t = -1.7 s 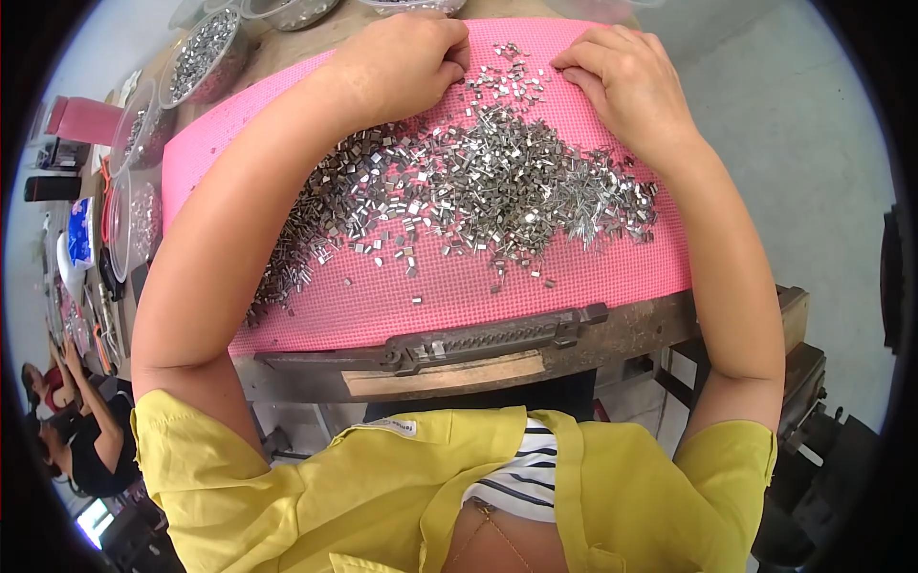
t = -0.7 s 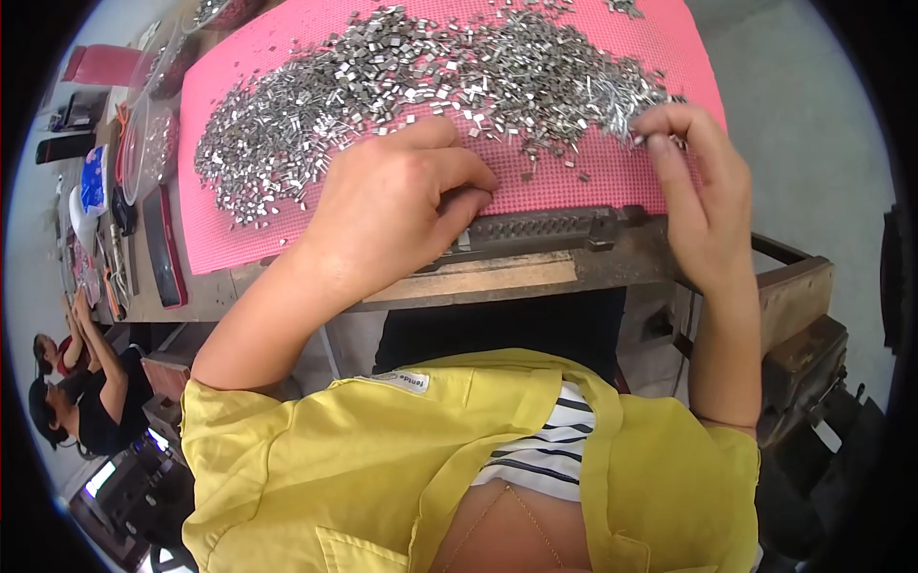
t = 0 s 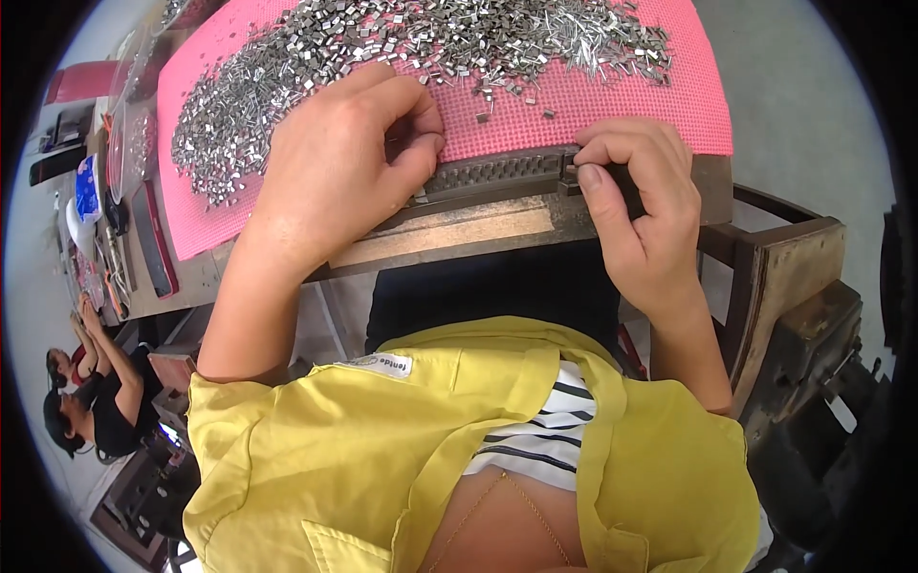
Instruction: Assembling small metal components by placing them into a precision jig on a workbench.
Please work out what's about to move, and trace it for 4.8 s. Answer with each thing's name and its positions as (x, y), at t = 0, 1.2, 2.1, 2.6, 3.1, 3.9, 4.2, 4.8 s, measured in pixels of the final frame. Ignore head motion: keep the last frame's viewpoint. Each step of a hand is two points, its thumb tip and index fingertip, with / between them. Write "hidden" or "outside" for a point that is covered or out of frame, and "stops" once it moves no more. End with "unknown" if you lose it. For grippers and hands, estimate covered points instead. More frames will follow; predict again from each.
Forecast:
small silver metal piece: hidden hidden outside outside (635, 97) (535, 178) (532, 178) hidden
left hand: (418, 139)/(419, 126) (468, 71)/(455, 47) outside outside outside (490, 189)/(491, 173) (496, 184)/(507, 171) (505, 194)/(523, 174)
right hand: (587, 171)/(591, 163) (593, 110)/(585, 89) outside outside (639, 100)/(641, 86) (546, 180)/(549, 169) (551, 180)/(552, 167) (574, 169)/(580, 159)

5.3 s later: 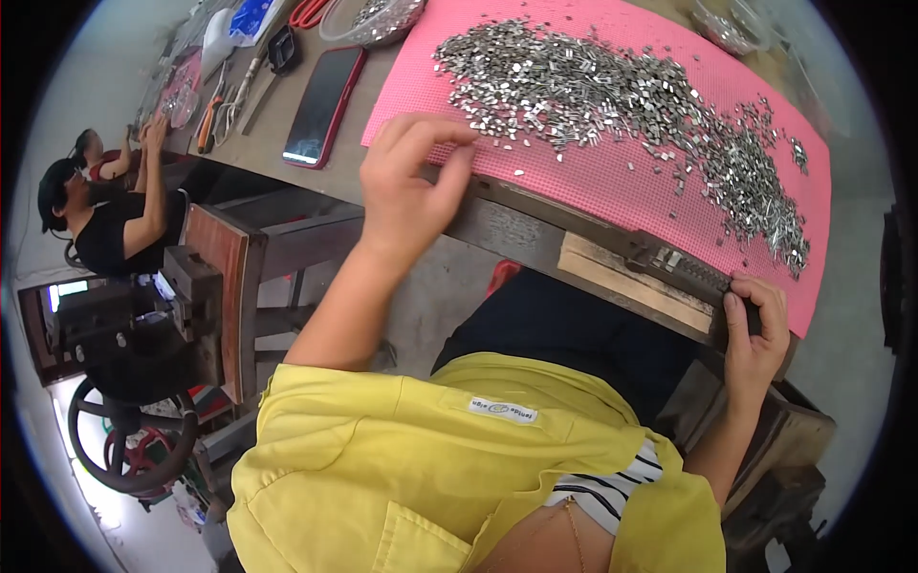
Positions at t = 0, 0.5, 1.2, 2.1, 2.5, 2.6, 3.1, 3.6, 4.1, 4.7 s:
small silver metal piece: hidden hidden hidden (538, 152) (529, 153) (528, 153) (553, 149) (580, 145) (608, 141) (537, 153)
small silver metal piece: hidden hidden hidden hidden (470, 116) (468, 117) (456, 113) (449, 112) hidden hidden
left hand: (466, 149)/(473, 137) (485, 169)/(503, 115) (453, 161)/(457, 110) (435, 125)/(439, 92) (452, 119)/(457, 100) (455, 119)/(457, 103) (446, 116)/(447, 101) (444, 116)/(438, 105) (459, 116)/(451, 114) (460, 128)/(454, 120)
right hand: (734, 294)/(740, 287) (635, 230)/(628, 202) (553, 152)/(551, 144) (561, 151)/(551, 143) (560, 157)/(546, 153) (559, 157)/(548, 153) (507, 142)/(484, 125) (537, 131)/(511, 113) (625, 152)/(617, 137) (557, 155)/(554, 150)

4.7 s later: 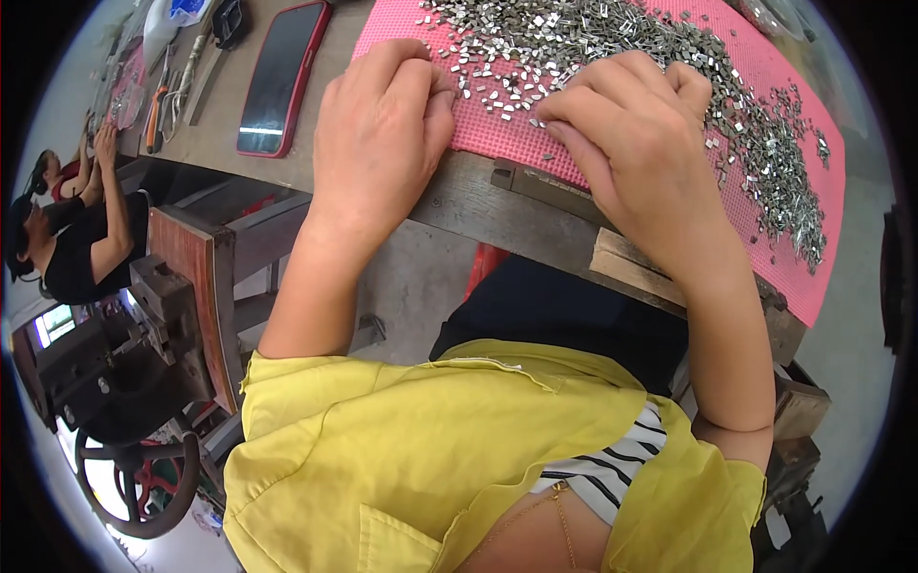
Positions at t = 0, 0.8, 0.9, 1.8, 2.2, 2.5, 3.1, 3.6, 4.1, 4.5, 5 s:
small silver metal piece: (541, 122) (528, 124) (531, 125) (719, 280) (702, 260) (698, 264) hidden hidden hidden hidden hidden
left hand: (440, 92)/(432, 82) (437, 100)/(435, 93) (437, 101)/(434, 94) (670, 255)/(688, 251) (654, 251)/(690, 251) (665, 251)/(687, 251) (663, 249)/(701, 242) (687, 259)/(721, 255) (439, 113)/(487, 86) (437, 128)/(491, 109) (429, 132)/(470, 112)
right hand: (565, 124)/(562, 118) (549, 118)/(548, 114) (554, 120)/(547, 115) (723, 286)/(734, 281) (710, 275)/(717, 271) (707, 270)/(718, 271) (711, 274)/(722, 267) (722, 271)/(732, 267) (725, 274)/(736, 264) (717, 259)/(726, 249) (604, 159)/(597, 146)

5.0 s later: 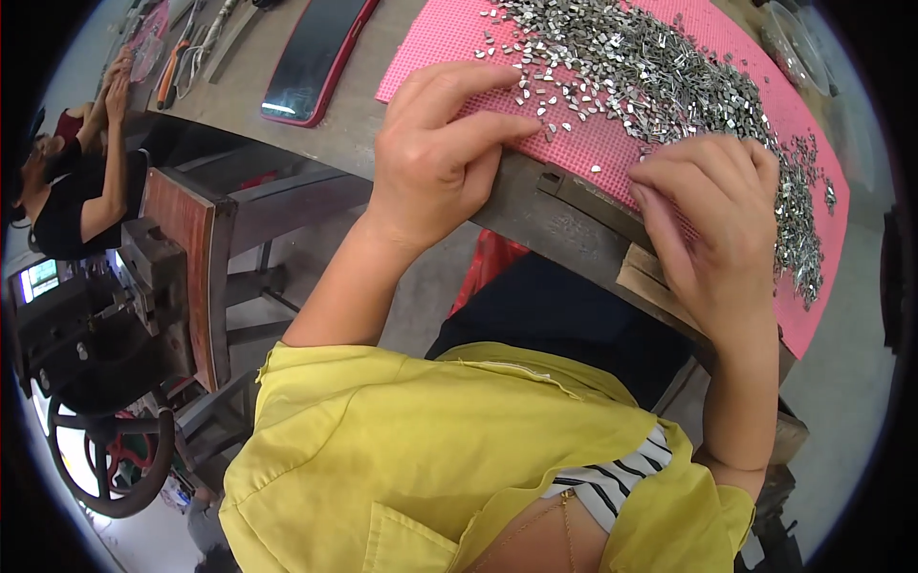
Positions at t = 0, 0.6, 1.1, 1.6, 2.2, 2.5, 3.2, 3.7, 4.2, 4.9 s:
long dark metal jig: (617, 215) (617, 215) (617, 215) (617, 215) (617, 215) (617, 215) (617, 215) (617, 215) (617, 215) (703, 283)
small silver metal piece: (565, 126) (565, 126) (564, 128) (668, 162) (742, 316) (730, 306) (727, 305) (725, 299) (728, 296) hidden
left hand: (481, 130)/(531, 118) (490, 138)/(543, 126) (494, 140)/(531, 131) (515, 142)/(529, 128) (545, 126)/(543, 119) (680, 248)/(699, 254) (703, 288)/(721, 290) (706, 283)/(725, 286) (703, 286)/(732, 282) (628, 267)/(673, 233)
right hand: (652, 189)/(651, 177) (598, 121)/(595, 109) (581, 129)/(584, 119) (674, 165)/(673, 155) (739, 320)/(750, 319) (726, 310)/(739, 307) (727, 304)/(740, 302) (724, 303)/(738, 301) (728, 304)/(743, 302) (728, 332)/(758, 312)

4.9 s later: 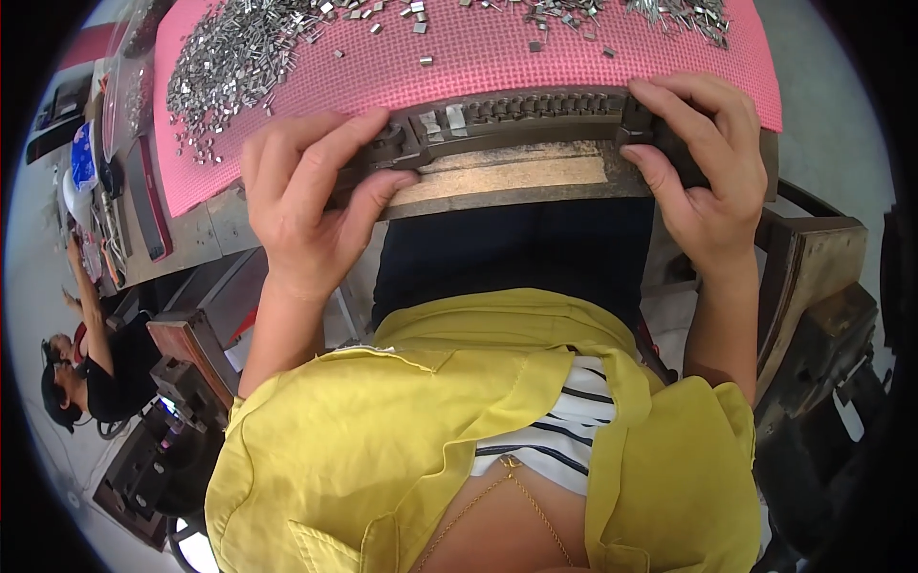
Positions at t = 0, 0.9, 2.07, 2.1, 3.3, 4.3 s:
long dark metal jig: (488, 120) (502, 139) (471, 135) stops
left hand: (403, 173)/(376, 115) (413, 175)/(381, 122) (394, 98)/(404, 67) (387, 100)/(392, 72) (337, 57)/(334, 39) (340, 62)/(339, 44)
right hand: (638, 149)/(640, 93) (634, 154)/(639, 97) (465, 43)/outside (480, 55)/(404, 13) (622, 96)/(589, 59) (477, 57)/(476, 44)

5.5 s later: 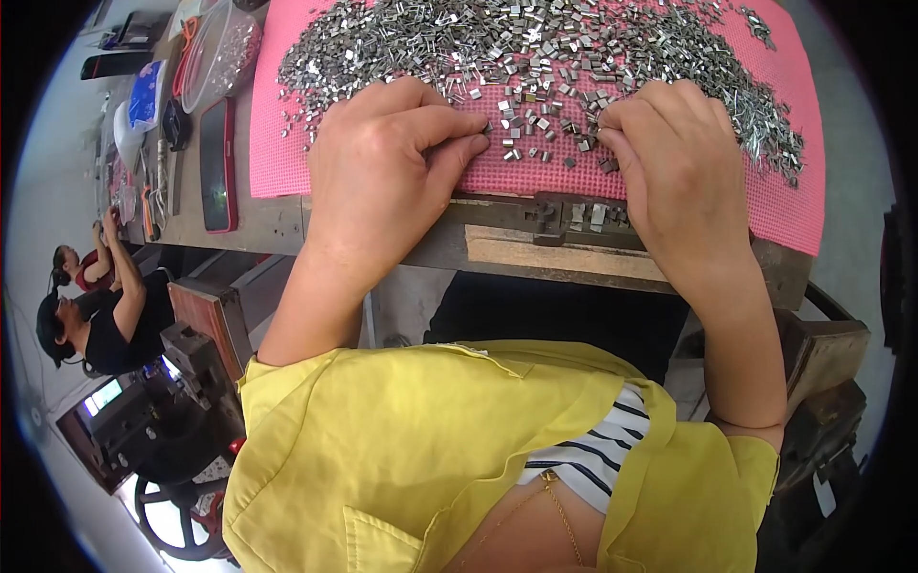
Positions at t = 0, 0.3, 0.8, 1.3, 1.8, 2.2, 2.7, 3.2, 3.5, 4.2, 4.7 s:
flat rectangular metal piece: (488, 132) (487, 120) (585, 206) (607, 205) hidden hidden hidden hidden hidden hidden hidden
flat rectangular metal piece: hidden hidden hidden hidden hidden hidden (601, 157) (601, 154) (597, 158) (681, 214) (645, 216)
flat rectangular metal piece: hidden hidden hidden hidden hidden hidden (588, 155) (591, 159) (581, 163) (617, 209) (635, 212)
left hand: (472, 137)/(468, 127) (471, 129)/(467, 116) (551, 206)/(564, 191) (562, 211)/(586, 198) (563, 184)/(581, 151) (560, 150)/(573, 131) (555, 145)/(581, 131) (552, 152)/(577, 141) (546, 159)/(565, 144) (579, 206)/(594, 194) (600, 211)/(615, 199)
right hand: (621, 138)/(622, 136) (662, 116)/(661, 109) (654, 213)/(650, 204) (636, 226)/(625, 194) (665, 182)/(657, 162) (639, 161)/(623, 140) (629, 163)/(636, 157) (622, 159)/(632, 151) (621, 166)/(623, 157) (694, 213)/(698, 202) (660, 224)/(666, 207)

